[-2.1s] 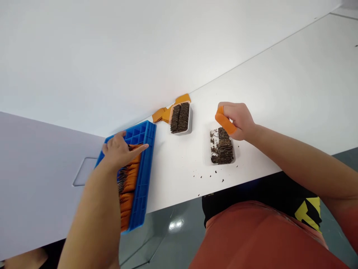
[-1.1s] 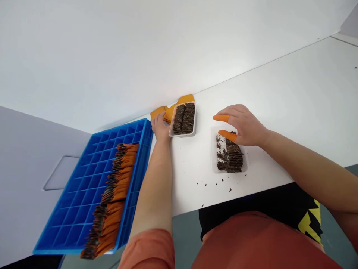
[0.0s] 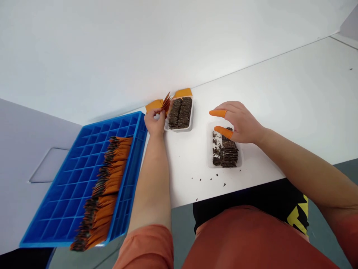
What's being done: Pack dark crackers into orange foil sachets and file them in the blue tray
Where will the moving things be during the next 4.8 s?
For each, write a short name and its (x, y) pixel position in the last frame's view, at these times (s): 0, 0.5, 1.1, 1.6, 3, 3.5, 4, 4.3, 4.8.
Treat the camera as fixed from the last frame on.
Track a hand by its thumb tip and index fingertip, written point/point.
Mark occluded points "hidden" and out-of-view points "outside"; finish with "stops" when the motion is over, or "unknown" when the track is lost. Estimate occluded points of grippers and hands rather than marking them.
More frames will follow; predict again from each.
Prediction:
orange foil sachet: (166, 103) (150, 104) (150, 109) (192, 115) (213, 137) (204, 135) (204, 137) (203, 135) (220, 138)
left hand: (163, 112)/(161, 112) (149, 112)/(148, 112) (153, 119)/(111, 113) (185, 124)/(171, 114) (225, 141)/(213, 126) (224, 138)/(201, 124) (226, 137)/(196, 126) (222, 135)/(198, 122) (239, 152)/(215, 124)
right hand: (215, 128)/(209, 117) (216, 128)/(208, 118) (216, 127)/(209, 117) (213, 124)/(210, 111) (216, 156)/(223, 140) (209, 142)/(208, 133) (213, 147)/(212, 140) (213, 144)/(211, 140) (222, 138)/(223, 135)

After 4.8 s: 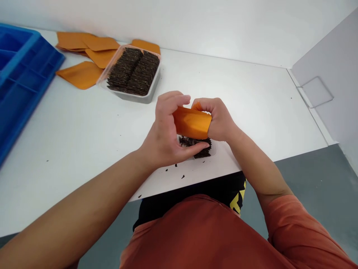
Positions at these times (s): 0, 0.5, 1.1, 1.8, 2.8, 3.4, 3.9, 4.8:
orange foil sachet: (192, 123) (193, 122) (176, 115) (170, 106) (181, 119) (171, 107) (164, 101) (172, 109)
dark rectangular cracker: hidden hidden hidden (196, 121) (199, 124) (191, 87) (182, 95) (186, 97)
left hand: (209, 144)/(192, 101) (207, 136)/(192, 104) (198, 127)/(174, 110) (191, 126)/(175, 101) (197, 134)/(187, 113) (192, 120)/(176, 102) (185, 117)/(166, 90) (192, 125)/(176, 94)
right hand: (194, 124)/(195, 121) (190, 123)/(197, 122) (180, 113)/(177, 101) (193, 110)/(190, 110) (204, 119)/(197, 121) (201, 87)/(194, 83) (194, 93)/(188, 93) (186, 103)/(177, 85)

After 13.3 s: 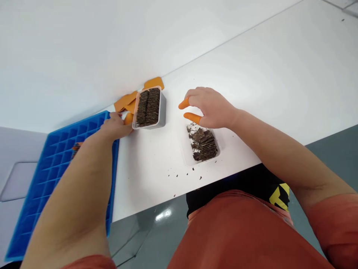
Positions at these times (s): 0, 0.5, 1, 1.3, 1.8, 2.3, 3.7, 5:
orange foil sachet: (129, 119) (92, 120) (153, 116) (153, 111) (102, 117) (124, 160) stops
orange foil sachet: hidden hidden hidden (168, 99) (182, 62) (162, 82) (183, 118) (179, 125)
left hand: (147, 119)/(124, 115) (105, 111)/(82, 120) (163, 123)/(149, 117) (162, 123)/(150, 121) (100, 128)/(94, 142) (169, 126)/(149, 111) (207, 143)/(182, 120) (198, 133)/(170, 119)
right hand: (187, 114)/(180, 110) (183, 117)/(176, 111) (168, 122)/(176, 114) (166, 118)/(185, 112) (185, 70)/(198, 79) (176, 100)/(185, 94) (154, 132)/(194, 119) (167, 131)/(180, 129)

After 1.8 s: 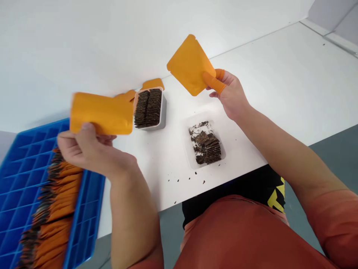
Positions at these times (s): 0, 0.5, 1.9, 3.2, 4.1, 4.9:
orange foil sachet: (102, 114) (124, 162) stops
orange foil sachet: (191, 65) (173, 82) (192, 119) (187, 126) (178, 140) (180, 130)
left hand: (96, 127)/(86, 142) (175, 127)/(153, 111) (213, 145)/(187, 121) (204, 135)/(178, 120) (204, 136)/(177, 129) (209, 138)/(172, 113)
right hand: (195, 72)/(205, 82) (188, 100)/(193, 96) (167, 131)/(203, 120) (175, 132)/(188, 130) (177, 149)/(184, 139) (171, 147)/(201, 130)

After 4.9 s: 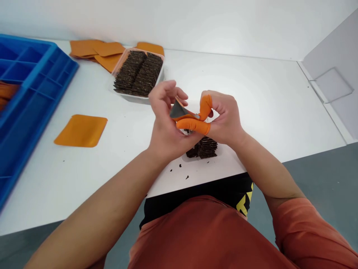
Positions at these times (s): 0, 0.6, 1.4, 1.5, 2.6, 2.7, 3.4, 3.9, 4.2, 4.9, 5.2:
orange foil sachet: (182, 112) (181, 125) (184, 119) (185, 120) (178, 113) (174, 111) (173, 109) (174, 106) (178, 107) (181, 107) (168, 100)
dark rectangular cracker: hidden hidden hidden hidden (196, 129) (196, 129) (199, 110) (193, 102) (195, 101) (192, 105) (175, 96)
left hand: (210, 131)/(177, 90) (209, 135)/(179, 107) unknown
right hand: (172, 127)/(203, 121) (182, 135)/(200, 131) (191, 119)/(195, 123) (191, 129)/(195, 128) (195, 112)/(193, 109) (196, 120)/(196, 118) (199, 102)/(200, 108) (202, 86)/(198, 95) (208, 84)/(204, 97) (196, 89)/(197, 102) (175, 118)/(172, 95)

